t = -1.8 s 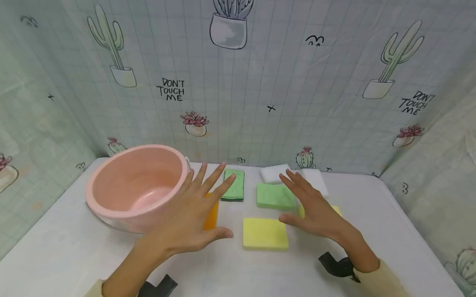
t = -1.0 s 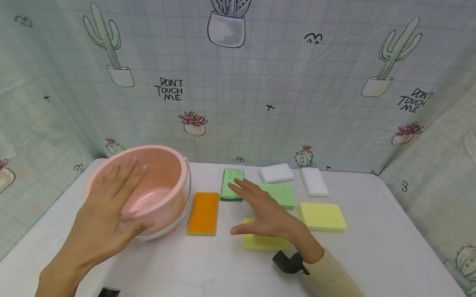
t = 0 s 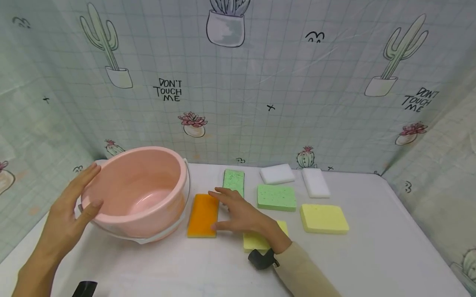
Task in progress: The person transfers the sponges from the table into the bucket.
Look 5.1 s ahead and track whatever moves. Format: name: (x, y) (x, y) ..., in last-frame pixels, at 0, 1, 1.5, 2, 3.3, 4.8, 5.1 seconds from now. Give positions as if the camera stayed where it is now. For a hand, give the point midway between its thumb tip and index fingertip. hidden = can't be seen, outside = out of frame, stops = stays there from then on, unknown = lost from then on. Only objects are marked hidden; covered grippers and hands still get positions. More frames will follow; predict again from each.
orange sponge: (203, 215) (209, 221) (211, 224) (212, 228) (212, 224) (186, 181) (168, 178)
right hand: (208, 211) (216, 216) (222, 215) (225, 218) (223, 216) (204, 180) (187, 178)

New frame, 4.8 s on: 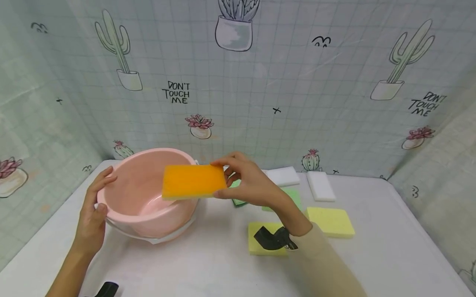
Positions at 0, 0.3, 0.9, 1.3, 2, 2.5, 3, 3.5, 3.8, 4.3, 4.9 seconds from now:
orange sponge: (195, 181) (177, 178) (152, 177) (145, 182) (139, 185) (146, 196) (159, 206) stops
right hand: (211, 181) (195, 179) (169, 176) (159, 181) (151, 185) (153, 181) (162, 174) (195, 183) (217, 190) (243, 219) (273, 237)

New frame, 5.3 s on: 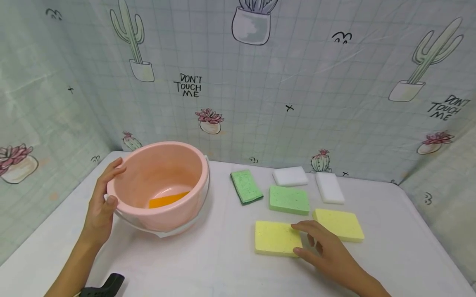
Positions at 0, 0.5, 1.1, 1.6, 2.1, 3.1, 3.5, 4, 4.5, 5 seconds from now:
thick yellow sponge: (278, 238) (278, 238) (280, 237) (279, 237) (277, 241) (251, 212) (232, 195) (201, 177) (174, 171) (161, 170)
right hand: (292, 240) (292, 240) (291, 240) (291, 241) (291, 241) (267, 214) (250, 198) (220, 179) (193, 171) (180, 173)

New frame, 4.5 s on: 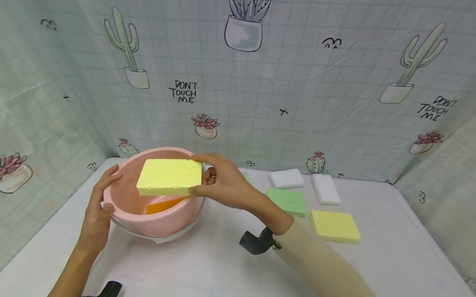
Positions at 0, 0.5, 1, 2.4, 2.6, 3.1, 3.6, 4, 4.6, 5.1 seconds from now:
thick yellow sponge: (170, 177) (157, 175) (147, 189) (161, 204) stops
right hand: (189, 176) (176, 178) (161, 186) (165, 176) (163, 176) (185, 176) (221, 185) (251, 193) (299, 198) (303, 202)

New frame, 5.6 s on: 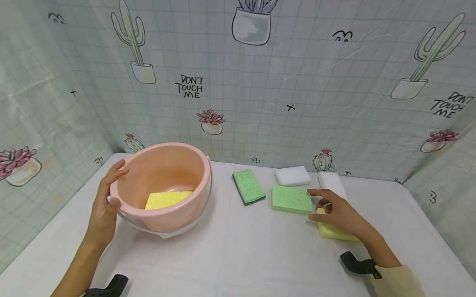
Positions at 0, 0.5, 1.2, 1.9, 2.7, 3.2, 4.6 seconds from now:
thick light green sponge: (292, 200) (292, 200) (294, 198) (292, 200) (294, 200) (292, 202) (278, 188)
right hand: (308, 205) (307, 205) (306, 205) (305, 204) (308, 201) (305, 204) (294, 193)

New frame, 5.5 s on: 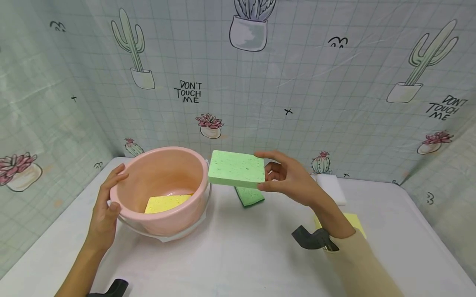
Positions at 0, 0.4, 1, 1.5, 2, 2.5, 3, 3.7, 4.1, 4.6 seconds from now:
thick light green sponge: (237, 169) (208, 168) (172, 174) (158, 180) (152, 186) (152, 187) (164, 202) stops
right hand: (256, 172) (227, 170) (190, 173) (173, 179) (162, 185) (166, 183) (166, 179) (207, 171) (227, 176) (244, 183)

